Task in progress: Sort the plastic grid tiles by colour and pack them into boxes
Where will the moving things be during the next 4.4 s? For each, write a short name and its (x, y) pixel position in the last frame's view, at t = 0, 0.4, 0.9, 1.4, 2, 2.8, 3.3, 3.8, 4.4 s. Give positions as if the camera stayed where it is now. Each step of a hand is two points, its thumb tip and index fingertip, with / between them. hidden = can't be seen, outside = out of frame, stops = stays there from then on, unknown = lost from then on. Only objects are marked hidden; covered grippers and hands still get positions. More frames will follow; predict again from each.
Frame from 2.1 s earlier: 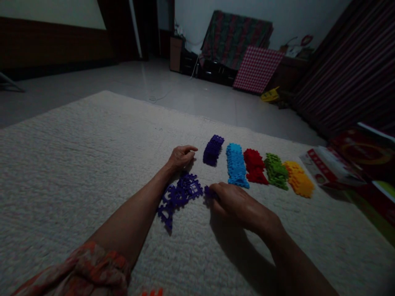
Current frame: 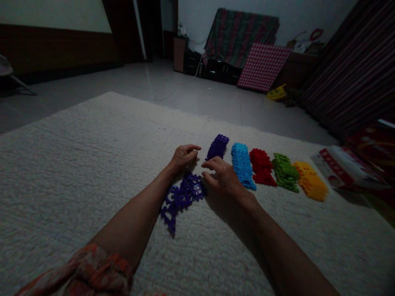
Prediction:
purple square window tile: (197, 189) (194, 184) (198, 190) (200, 186) (204, 181) (210, 174) (210, 169) (210, 163) hidden
right hand: (205, 173)/(201, 168) (187, 182)/(192, 176) (197, 190)/(200, 180) (197, 195)/(199, 186) (215, 190)/(212, 181) (206, 179)/(210, 170) (216, 167)/(211, 168) (216, 162)/(212, 161) (218, 159)/(214, 152)

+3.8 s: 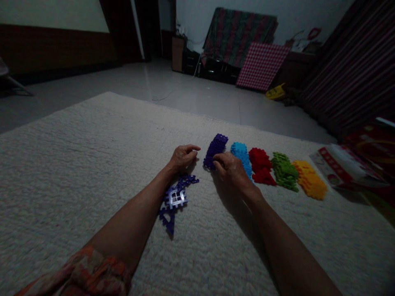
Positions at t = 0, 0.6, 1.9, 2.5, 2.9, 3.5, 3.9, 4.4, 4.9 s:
purple triangular tile: (167, 220) (167, 220) (173, 213) (183, 198) (206, 177) (204, 181) (204, 181) (205, 181) (207, 182)
left hand: (196, 154)/(200, 150) (196, 153)/(200, 149) (194, 164)/(199, 161) (199, 166)/(203, 166) stops
right hand: (215, 162)/(211, 160) (217, 159)/(213, 152) (184, 224)/(173, 208) (193, 208)/(182, 204) (213, 176)/(206, 174) (207, 185)/(202, 177) (205, 186)/(201, 182) stops

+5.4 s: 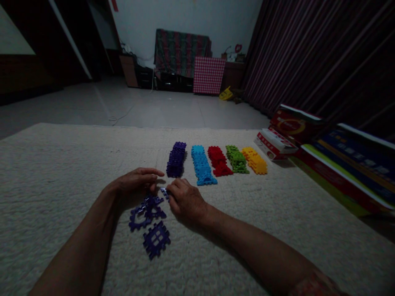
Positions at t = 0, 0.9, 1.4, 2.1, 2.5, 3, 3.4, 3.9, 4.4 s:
purple triangular tile: (165, 193) (168, 211) (163, 211) stops
purple square arch tile: (139, 217) (139, 217) (137, 217) (171, 182) (174, 179) (177, 185) (176, 184) (177, 185) (175, 171)
left hand: (159, 179)/(164, 175) (150, 168)/(155, 164) stops
right hand: (172, 197)/(167, 194) (170, 201)/(172, 204) (140, 232)/(136, 227) (175, 176)/(174, 183) (179, 178)/(178, 179) (187, 187)/(183, 192) (178, 188)/(178, 184) (180, 191)/(178, 183) (178, 175)/(173, 168)

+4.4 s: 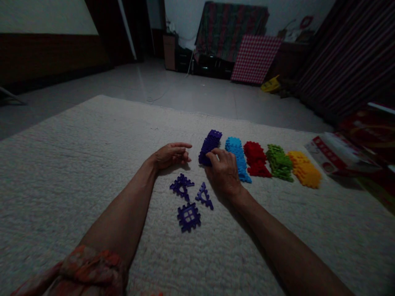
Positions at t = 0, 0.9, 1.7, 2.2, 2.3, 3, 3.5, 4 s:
purple square window tile: (189, 216) (186, 218) (205, 171) (203, 176) (204, 173) (204, 161) hidden hidden
purple triangular tile: (181, 188) (181, 188) (181, 188) (181, 188) (181, 188) (181, 188) (180, 186) (187, 181)
right hand: (209, 164)/(206, 156) (198, 227)/(191, 218) (211, 173)/(207, 173) (209, 175)/(204, 176) (212, 170)/(205, 169) (211, 160)/(206, 155) (183, 192)/(179, 180) (191, 178)/(186, 179)

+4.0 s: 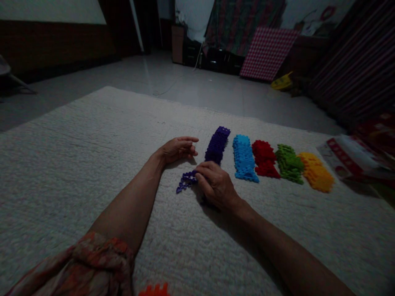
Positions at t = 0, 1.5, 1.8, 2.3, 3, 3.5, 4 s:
purple triangular tile: (194, 177) (211, 162) (210, 163) (210, 163) hidden hidden hidden
purple triangular tile: (184, 183) (184, 183) (184, 183) (182, 186) (203, 170) (208, 175) (209, 165)
right hand: (199, 174)/(193, 174) (220, 163)/(217, 161) (206, 171)/(203, 172) (186, 189)/(177, 180) (210, 171)/(203, 169) (214, 176)/(211, 178) (215, 169)/(210, 165)

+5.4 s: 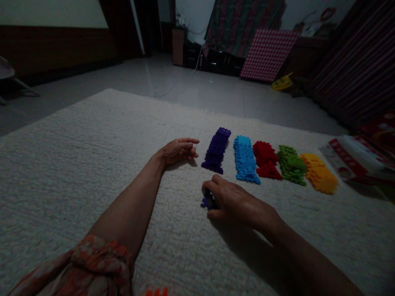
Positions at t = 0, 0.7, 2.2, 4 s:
purple triangular tile: (208, 200) (209, 199) (212, 167) hidden
pile of orange tiles: (157, 293) (157, 293) (157, 293) outside
left hand: (193, 146)/(197, 142) (193, 146)/(197, 142) (198, 153)/(203, 149) outside
right hand: (215, 210)/(206, 196) (218, 202)/(215, 197) (182, 228)/(182, 235) outside

